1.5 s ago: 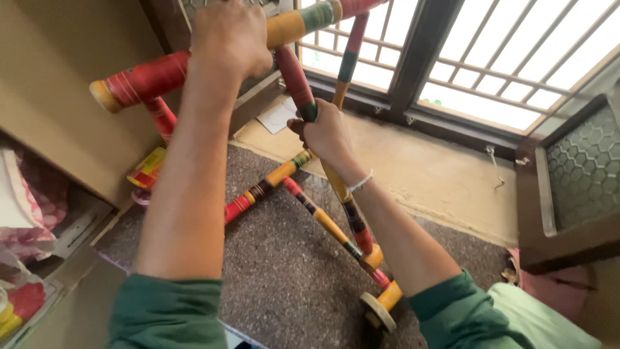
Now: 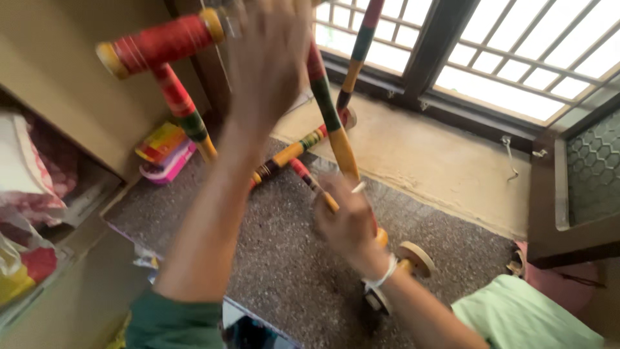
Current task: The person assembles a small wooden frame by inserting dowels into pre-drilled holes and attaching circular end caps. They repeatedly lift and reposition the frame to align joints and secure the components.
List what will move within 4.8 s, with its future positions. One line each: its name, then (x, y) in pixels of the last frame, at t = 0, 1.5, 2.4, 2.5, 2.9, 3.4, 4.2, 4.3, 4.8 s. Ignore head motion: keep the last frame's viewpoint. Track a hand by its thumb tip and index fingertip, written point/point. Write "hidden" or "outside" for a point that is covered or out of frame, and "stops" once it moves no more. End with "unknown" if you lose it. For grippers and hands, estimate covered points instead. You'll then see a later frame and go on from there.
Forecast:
colorful wooden wheeled walker frame: (325, 121) (325, 123) (291, 106) (291, 109) (301, 120) (309, 115) (325, 123) (320, 120) (318, 142)
left hand: (297, 48)/(294, 28) (223, 151)/(215, 147) (219, 42)/(170, 44) (220, 40)/(170, 41) (226, 34)/(176, 36) (229, 33)/(189, 16) (206, 37)/(166, 28) (202, 38)/(165, 25) (186, 29)/(181, 24)
right hand: (323, 195)/(322, 182) (256, 156)/(269, 125) (164, 91)/(164, 99) (165, 95)/(166, 104) (174, 108)/(168, 95) (175, 87)/(183, 96) (332, 168)/(355, 143) (327, 167)/(340, 159) (316, 188)/(322, 181)

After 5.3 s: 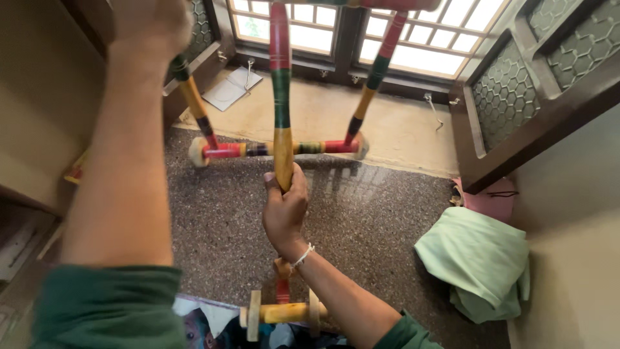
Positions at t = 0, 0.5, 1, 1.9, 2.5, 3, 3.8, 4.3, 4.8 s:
colorful wooden wheeled walker frame: (282, 131) (283, 103) (273, 106) (275, 83) (274, 82) (267, 95) (267, 95) (273, 79) (278, 84)
left hand: (176, 15)/outside (304, 114)/(271, 77) (361, 102)/(360, 76) outside outside unknown
right hand: (267, 172)/(282, 162) (253, 168)/(264, 155) (385, 84)/(419, 59) (361, 72)/(364, 65) (362, 70)/(366, 62) (358, 63)/(366, 59) (363, 87)/(366, 83) (439, 33)/(456, 10) outside

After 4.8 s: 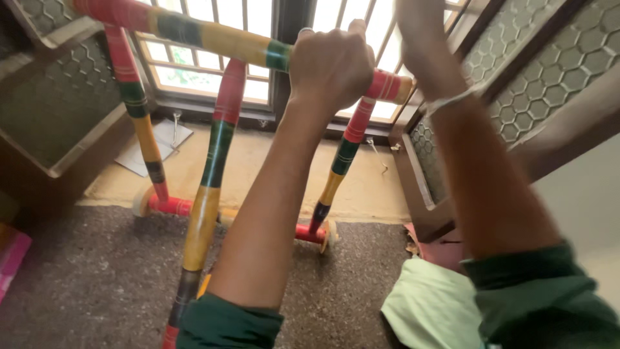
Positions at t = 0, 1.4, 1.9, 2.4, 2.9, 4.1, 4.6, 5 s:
colorful wooden wheeled walker frame: (213, 174) (214, 179) (212, 179) (202, 182) (203, 170) (205, 171) (208, 166) (188, 186)
left hand: (357, 42)/(350, 40) (360, 53)/(349, 62) (359, 53)/(350, 61) unknown
right hand: (375, 18)/(381, 14) (361, 4)/(361, 10) outside (318, 133)/(337, 115) (320, 113)/(330, 114) (321, 115)/(327, 114) (318, 118)/(329, 115) (310, 141)/(316, 135)

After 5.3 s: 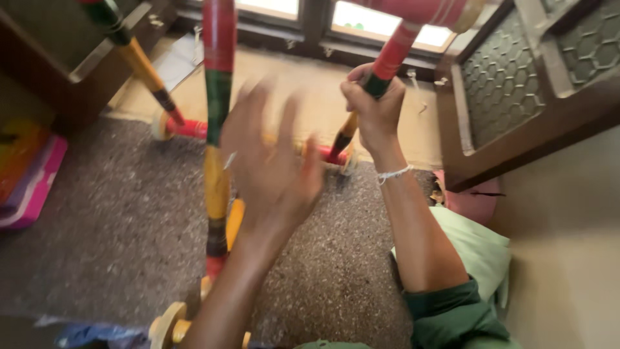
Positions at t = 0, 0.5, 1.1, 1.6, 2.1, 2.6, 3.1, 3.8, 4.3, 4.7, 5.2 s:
colorful wooden wheeled walker frame: (218, 136) (225, 143) (268, 122) (270, 128) (289, 133) (302, 131) (300, 136) stops
left hand: (310, 138)/(290, 97) (225, 250)/(206, 230) (221, 201)/(218, 178) (199, 222)/(180, 209) (202, 267)/(173, 245) (247, 258)/(208, 232) (240, 247)/(214, 232) (234, 245)/(216, 237) (230, 249)/(217, 235) (239, 254)/(220, 229) (260, 258)/(236, 247)
right hand: (347, 82)/(351, 79) (349, 87)/(354, 83) (409, 135)/(428, 135) (399, 174)/(422, 159) (390, 199)/(403, 195) (397, 178)/(409, 176) (253, 230)/(256, 203) (245, 239)/(237, 224) (250, 231)/(249, 209) (259, 212)/(257, 211) (261, 219)/(259, 215)

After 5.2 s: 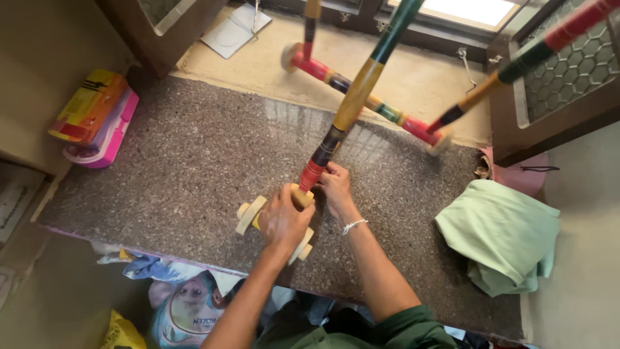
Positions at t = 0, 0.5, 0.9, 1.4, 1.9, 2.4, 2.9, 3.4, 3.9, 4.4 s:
colorful wooden wheeled walker frame: (358, 93) (366, 81) (369, 85) (367, 90) (377, 85) (386, 85) (384, 86) (387, 74) stops
left hand: (314, 203)/(293, 191) (341, 196)/(315, 183) (287, 202)/(276, 186) (293, 207)/(288, 196) (322, 229)/(285, 198) (333, 236)/(311, 209) (330, 232)/(311, 210) (329, 236)/(311, 215) (330, 235)/(311, 214) (332, 231)/(312, 211)
right hand: (313, 170)/(311, 166) (332, 161)/(329, 158) (359, 195)/(354, 188) (330, 200)/(333, 176) (334, 149)/(326, 134) (333, 172)/(321, 153) (331, 162)/(327, 151) (331, 167)/(327, 155) (327, 163)/(327, 148) (330, 160)/(333, 147)

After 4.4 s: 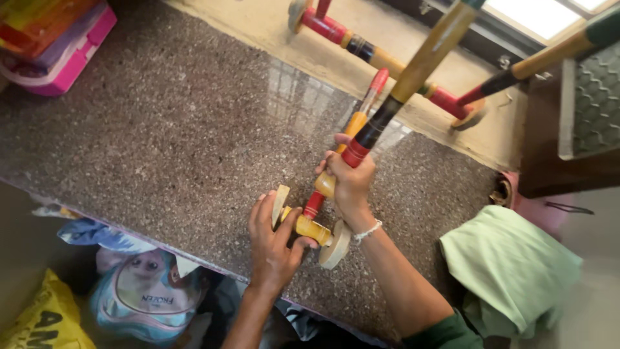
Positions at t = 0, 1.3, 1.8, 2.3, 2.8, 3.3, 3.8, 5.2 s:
colorful wooden wheeled walker frame: (421, 68) (369, 68) (373, 68) (387, 73) (403, 79) (402, 91) (391, 63) (400, 89)
left hand: (314, 240)/(296, 210) (331, 197)/(327, 179) (311, 188)/(324, 175) (321, 173)/(316, 191) (321, 174)/(319, 194) (322, 173)/(317, 193) (319, 211)/(304, 169) (330, 150)/(316, 167)
right hand: (331, 156)/(337, 140) (339, 189)/(331, 186) (332, 181)/(324, 179) (327, 188)/(313, 189) (325, 183)/(314, 186) (325, 185)/(317, 188) (322, 178)/(312, 178) (334, 164)/(329, 166)

